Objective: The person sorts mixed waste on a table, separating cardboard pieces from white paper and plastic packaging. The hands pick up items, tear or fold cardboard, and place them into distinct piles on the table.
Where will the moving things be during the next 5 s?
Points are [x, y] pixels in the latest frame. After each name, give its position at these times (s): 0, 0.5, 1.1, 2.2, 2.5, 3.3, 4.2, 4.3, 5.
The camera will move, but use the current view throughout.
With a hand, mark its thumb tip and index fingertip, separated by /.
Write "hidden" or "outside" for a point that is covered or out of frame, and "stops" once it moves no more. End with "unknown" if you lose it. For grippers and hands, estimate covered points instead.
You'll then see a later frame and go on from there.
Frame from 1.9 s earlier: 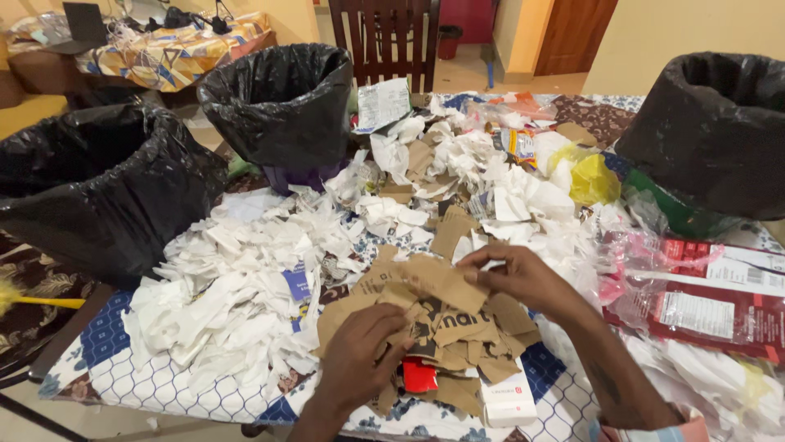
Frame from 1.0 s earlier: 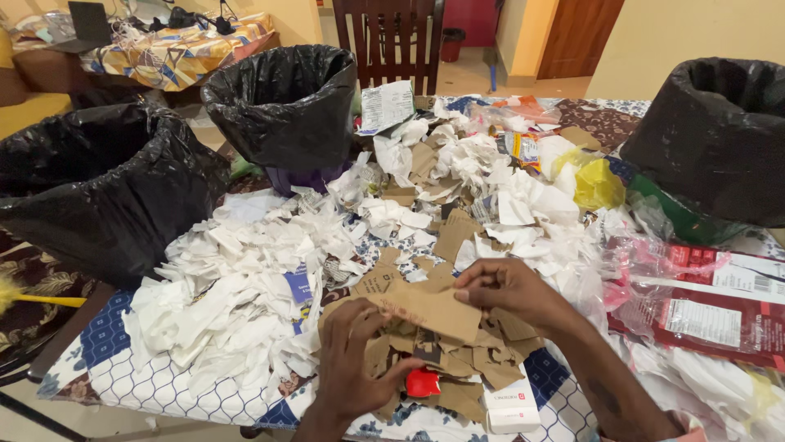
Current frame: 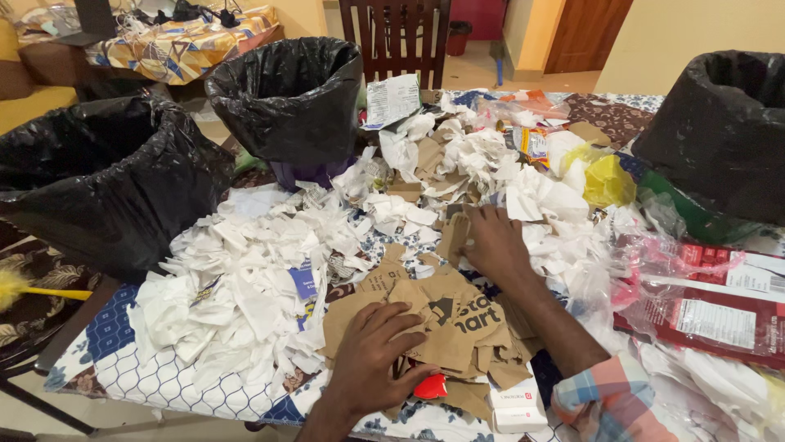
brown cardboard strip: [453, 237] [486, 204] [456, 250] [442, 309] stops
small white paper scrap: hidden [476, 254] hidden [485, 248] [481, 251] [460, 264] [455, 254] [474, 243] [453, 244]
left hand: [434, 371]/[421, 341] [415, 352]/[405, 314] [442, 267]/[446, 243] [422, 332]/[428, 310] [422, 333]/[426, 309] [423, 333]/[424, 313] [428, 339]/[426, 321] [432, 339]/[427, 321] [453, 247]/[456, 243]
right hand: [462, 254]/[469, 209] [502, 216]/[508, 205] [486, 253]/[477, 241] [498, 251]/[485, 240] [498, 242]/[485, 236] [483, 271]/[476, 257] [467, 257]/[461, 250] [481, 242]/[478, 232] [468, 256]/[464, 239]

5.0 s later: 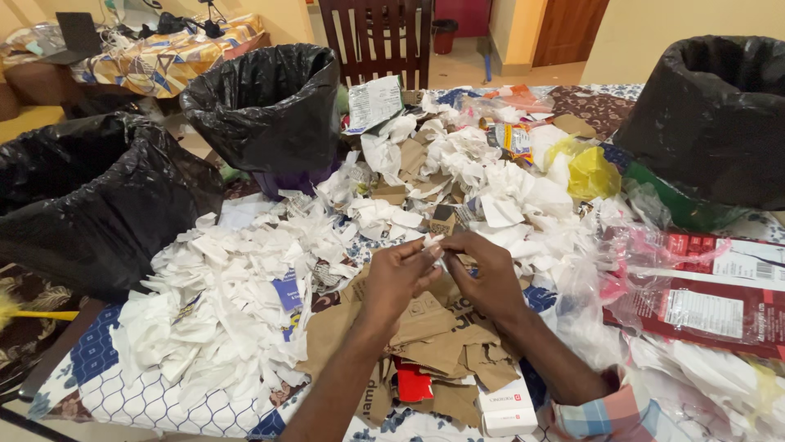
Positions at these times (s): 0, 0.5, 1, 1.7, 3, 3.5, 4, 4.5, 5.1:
small white paper scrap: [433, 247] [251, 222] hidden hidden hidden hidden hidden hidden hidden
cardboard piece with QR code and black patches: [443, 220] [448, 228] [447, 228] [445, 224] [405, 249] [408, 312] stops
left hand: [432, 250]/[437, 246] [250, 230]/[247, 213] [285, 253]/[257, 239] [410, 331]/[404, 324] [400, 265]/[395, 259] [404, 326]/[384, 287] outside outside [394, 334]/[392, 322]
right hand: [448, 258]/[443, 242] [474, 231]/[474, 208] [469, 233]/[472, 210] [458, 246]/[462, 215] [456, 258]/[451, 241] [476, 237]/[471, 225] [463, 241]/[461, 228] [460, 243]/[459, 231] [431, 185]/[419, 167]

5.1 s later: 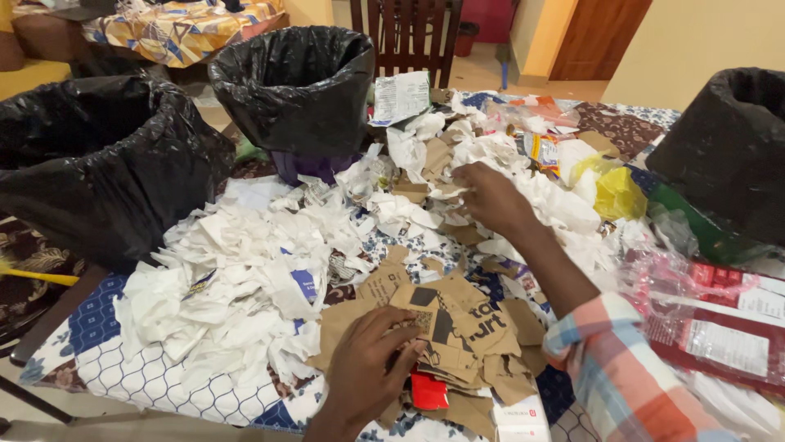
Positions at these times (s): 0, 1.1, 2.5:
bunch of torn brown cardboard with white tissue: [435, 158] [429, 159] [440, 231]
left hand: [420, 346]/[418, 333] [420, 339]/[417, 328] [407, 312]/[398, 289]
right hand: [465, 194]/[454, 174] [463, 192]/[460, 168] [457, 332]/[459, 291]

